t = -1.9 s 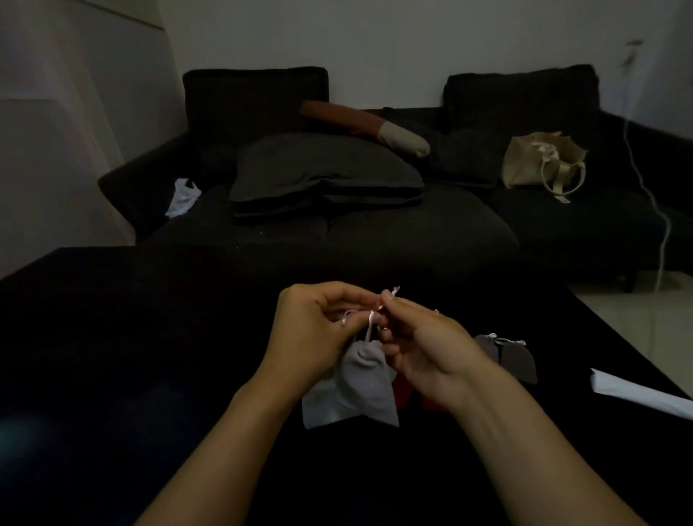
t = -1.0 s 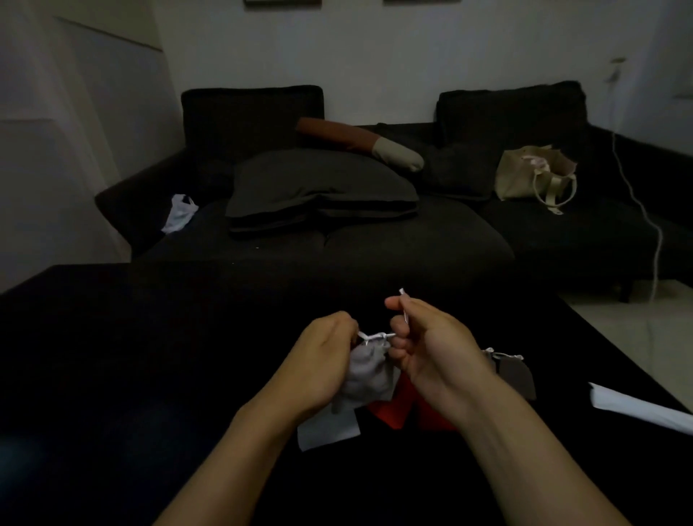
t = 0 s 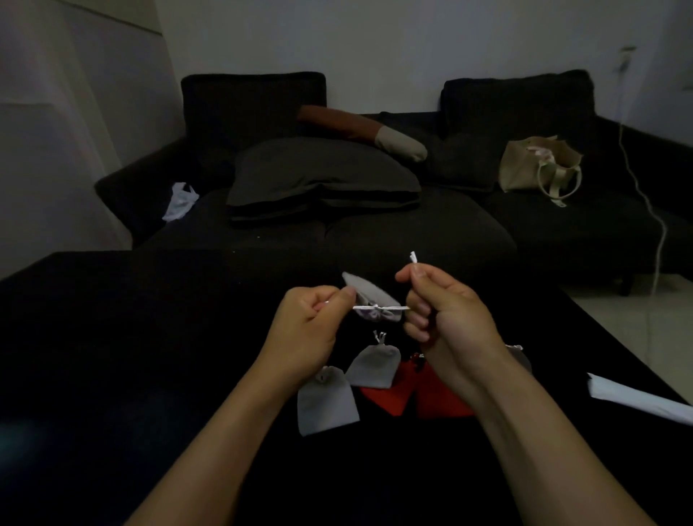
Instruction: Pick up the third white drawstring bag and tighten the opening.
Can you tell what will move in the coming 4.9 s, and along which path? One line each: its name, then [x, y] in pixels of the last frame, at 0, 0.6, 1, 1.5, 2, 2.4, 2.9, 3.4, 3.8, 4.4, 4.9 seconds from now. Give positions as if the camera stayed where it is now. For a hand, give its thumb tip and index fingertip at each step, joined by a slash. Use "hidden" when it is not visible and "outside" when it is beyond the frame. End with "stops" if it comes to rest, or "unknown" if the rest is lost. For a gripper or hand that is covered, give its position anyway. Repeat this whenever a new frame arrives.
white drawstring bag: [372, 297] [372, 345] [384, 345] [379, 337] [376, 311] [367, 288] [394, 283] [381, 291] [360, 360] [354, 391] [364, 361]
left hand: [351, 286]/[337, 329] [348, 285]/[336, 328] [372, 305]/[360, 338] [355, 313]/[366, 345] [352, 305]/[361, 334] [353, 308]/[359, 340] [359, 297]/[344, 324] [357, 314]/[357, 334] [378, 329]/[380, 349] [363, 325]/[370, 330] [363, 302]/[382, 306]
right hand: [412, 272]/[398, 280] [407, 273]/[392, 285] [397, 276]/[381, 286] [388, 289]/[377, 286] [357, 336]/[376, 355] [350, 344]/[364, 334] [359, 311]/[347, 306] [380, 330]/[375, 352] [376, 345]/[378, 369] [366, 324]/[359, 307] [375, 291]/[368, 311]

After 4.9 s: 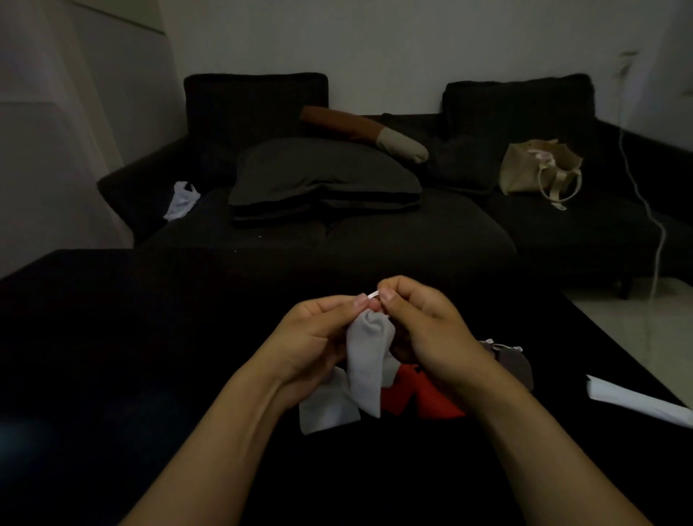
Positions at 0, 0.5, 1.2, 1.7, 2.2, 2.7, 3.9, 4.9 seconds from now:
white drawstring bag: [367, 360] [363, 366] [369, 357] [385, 389] [397, 360] [404, 347] [392, 360] [394, 382]
left hand: [366, 302]/[385, 307] [367, 305]/[381, 314] [362, 307]/[362, 297] [378, 335]/[382, 324] [374, 312]/[384, 295] [374, 308]/[383, 305] [376, 307]/[380, 301] [385, 335]/[395, 323]
right hand: [379, 292]/[372, 311] [376, 299]/[371, 312] [382, 306]/[373, 301] [371, 326]/[370, 325] [392, 316]/[379, 314] [391, 308]/[374, 325] [383, 311]/[367, 322] [377, 316]/[373, 331]

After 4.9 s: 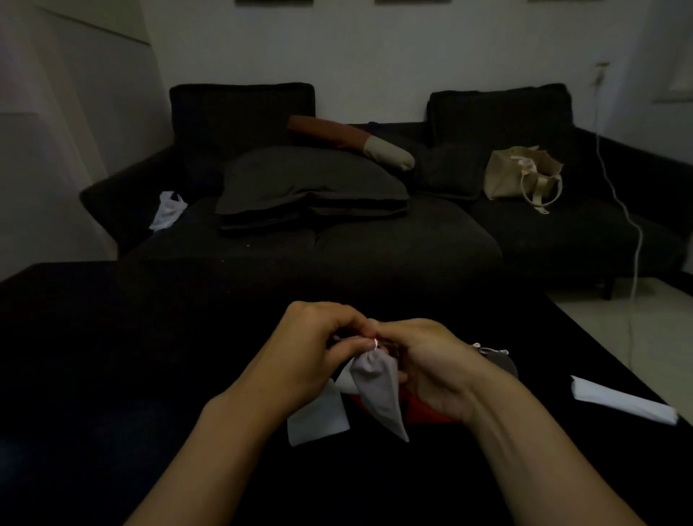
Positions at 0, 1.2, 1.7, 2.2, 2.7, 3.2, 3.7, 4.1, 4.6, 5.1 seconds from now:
white drawstring bag: [380, 390] [374, 362] [376, 361] [382, 365] [372, 364] [382, 370] [379, 381] [379, 368] [369, 345] [371, 350]
left hand: [371, 343]/[380, 331] [356, 322]/[360, 330] [361, 319]/[374, 313] [364, 326]/[375, 312] [359, 315]/[365, 306] [366, 329]/[378, 314] [361, 332]/[374, 320] [361, 322]/[369, 313] [347, 301]/[352, 299] [327, 307]/[337, 303]
right hand: [362, 324]/[359, 339] [378, 308]/[371, 328] [380, 300]/[366, 319] [375, 316]/[358, 330] [372, 323]/[360, 326] [380, 320]/[364, 342] [369, 325]/[358, 349] [374, 312]/[369, 326] [381, 302]/[372, 306] [373, 331]/[371, 336]

